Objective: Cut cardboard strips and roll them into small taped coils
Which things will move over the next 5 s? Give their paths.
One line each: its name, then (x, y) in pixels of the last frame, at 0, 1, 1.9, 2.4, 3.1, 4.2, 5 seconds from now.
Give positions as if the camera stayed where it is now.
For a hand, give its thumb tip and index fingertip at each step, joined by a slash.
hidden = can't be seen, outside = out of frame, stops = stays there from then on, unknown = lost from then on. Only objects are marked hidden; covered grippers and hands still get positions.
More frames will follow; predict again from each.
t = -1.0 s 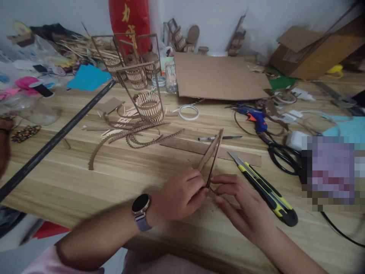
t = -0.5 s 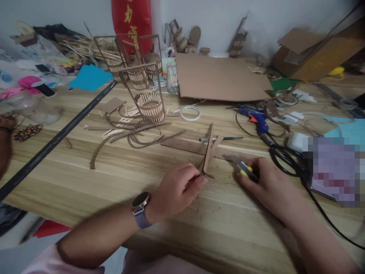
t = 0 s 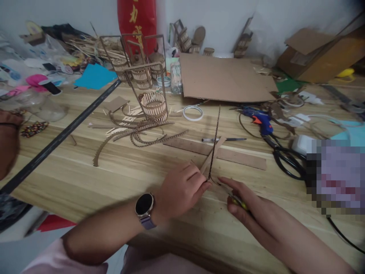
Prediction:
black and yellow utility knife: (240, 203) (246, 233) (248, 234) (247, 236) (247, 231) (244, 228) (243, 233)
long narrow cardboard strip: (214, 148) (224, 145) (232, 146) (236, 144) (229, 163) (228, 163) (232, 166)
left hand: (212, 183)/(202, 188) (206, 186)/(202, 192) (207, 189)/(205, 191) (209, 184)/(207, 187) (208, 185)/(206, 186) (207, 188)/(206, 188) (207, 184)/(209, 186)
right hand: (229, 201)/(216, 181) (222, 191)/(211, 179) (215, 189)/(205, 178) (215, 188)/(204, 178) (214, 187)/(213, 197) (212, 190)/(212, 190) (212, 192)/(207, 187)

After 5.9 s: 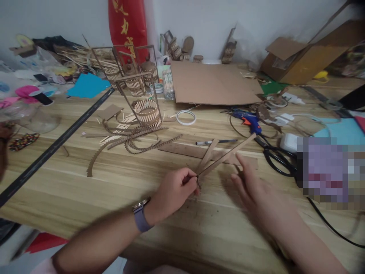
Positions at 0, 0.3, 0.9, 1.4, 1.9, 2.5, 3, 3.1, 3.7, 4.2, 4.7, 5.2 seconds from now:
black and yellow utility knife: (274, 242) (230, 161) (253, 194) stops
long narrow cardboard strip: (224, 158) (225, 139) (206, 161) (205, 163) (206, 164) (203, 167) (205, 167) (205, 168) (199, 169) (204, 167) (211, 165) (200, 169)
left hand: (196, 179)/(199, 186) (199, 173)/(198, 181) (206, 186)/(205, 191) (208, 195)/(207, 203) (207, 196)/(205, 206) (212, 197)/(204, 202) (204, 196)/(197, 206) (205, 197)/(198, 207) (213, 198)/(205, 205) (205, 197)/(202, 209) (206, 196)/(203, 204) (208, 197)/(208, 206)
right hand: (230, 177)/(230, 157) (229, 169)/(231, 151) (210, 189)/(207, 183) (215, 191)/(213, 191) (213, 195)/(210, 195) (216, 195)/(211, 196) (215, 197)/(210, 199) (216, 197)/(211, 200) (215, 197)/(211, 198) (216, 200)/(211, 202) (217, 196)/(214, 199) (216, 200)/(217, 198)

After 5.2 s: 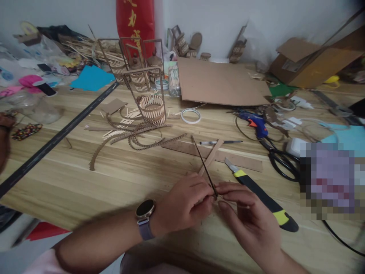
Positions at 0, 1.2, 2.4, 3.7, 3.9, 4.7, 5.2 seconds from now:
long narrow cardboard strip: (205, 169) (207, 168) (219, 167) (216, 172) (214, 172) (220, 167) (226, 167)
left hand: (212, 197)/(212, 206) (221, 202)/(210, 204) (216, 198)/(213, 195) (204, 196)/(204, 207) (207, 195)/(208, 203) (203, 192)/(202, 201) (207, 191)/(207, 202)
right hand: (221, 201)/(222, 199) (219, 198)/(217, 198) (223, 200)/(228, 207) (221, 200)/(233, 216) (223, 200)/(232, 214) (216, 200)/(221, 220) (215, 199)/(223, 184)

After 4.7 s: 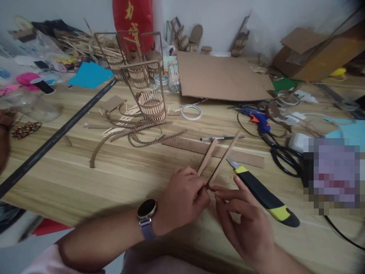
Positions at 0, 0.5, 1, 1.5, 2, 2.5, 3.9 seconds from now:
long narrow cardboard strip: (221, 164) (227, 164) (208, 172) (213, 170) (209, 170) (209, 171) (206, 173)
left hand: (204, 189)/(203, 197) (208, 187)/(208, 199) (213, 196)/(213, 204) (220, 199)/(213, 205) (214, 195)/(216, 201) (217, 199)/(217, 202) (230, 208)/(214, 203)
right hand: (217, 196)/(222, 216) (216, 196)/(224, 181) (220, 195)/(218, 196) (222, 194)/(219, 195) (222, 193)/(219, 194) (223, 195)/(220, 196) (226, 197)/(222, 197)

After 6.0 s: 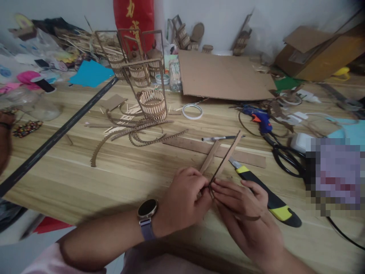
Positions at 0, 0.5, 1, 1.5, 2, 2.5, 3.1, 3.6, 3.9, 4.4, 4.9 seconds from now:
long narrow cardboard strip: (220, 167) (215, 172) (212, 171) (213, 168) (212, 174) (212, 170) (214, 170) (217, 169) (216, 175) stops
left hand: (206, 187)/(206, 198) (208, 190)/(210, 199) (215, 190)/(211, 199) (207, 188)/(203, 200) (207, 192)/(202, 203) (211, 189)/(210, 197) (205, 190)/(205, 201) (208, 188)/(206, 202) (206, 190)/(201, 203) (213, 193)/(212, 204) (211, 195)/(215, 206)
right hand: (219, 199)/(212, 196) (219, 199)/(218, 193) (224, 194)/(219, 194) (220, 197)/(211, 195) (224, 197)/(218, 199) (223, 197)/(219, 198) (225, 199)/(221, 200) (219, 200)/(217, 199) (219, 199)/(214, 200) (220, 200)/(217, 201) (224, 199)/(222, 205)

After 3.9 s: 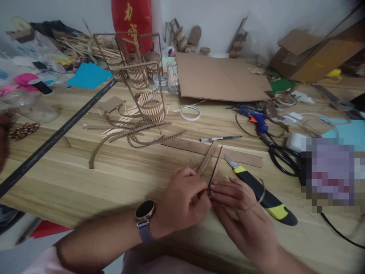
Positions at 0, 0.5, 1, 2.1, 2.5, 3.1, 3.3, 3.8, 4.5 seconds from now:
left hand: (204, 191)/(199, 203) (210, 193)/(209, 204) (208, 195)/(212, 206) (205, 193)/(201, 205) (208, 195)/(206, 206) (215, 195)/(213, 200) (215, 193)/(213, 194) (206, 191)/(207, 201) (214, 192)/(212, 195)
right hand: (216, 199)/(211, 200) (218, 200)/(214, 201) (221, 199)/(219, 205) (221, 198)/(220, 204) (223, 200)/(223, 201) (223, 197)/(219, 197) (223, 196)/(217, 197) (216, 198)/(212, 199) (222, 197)/(220, 200)

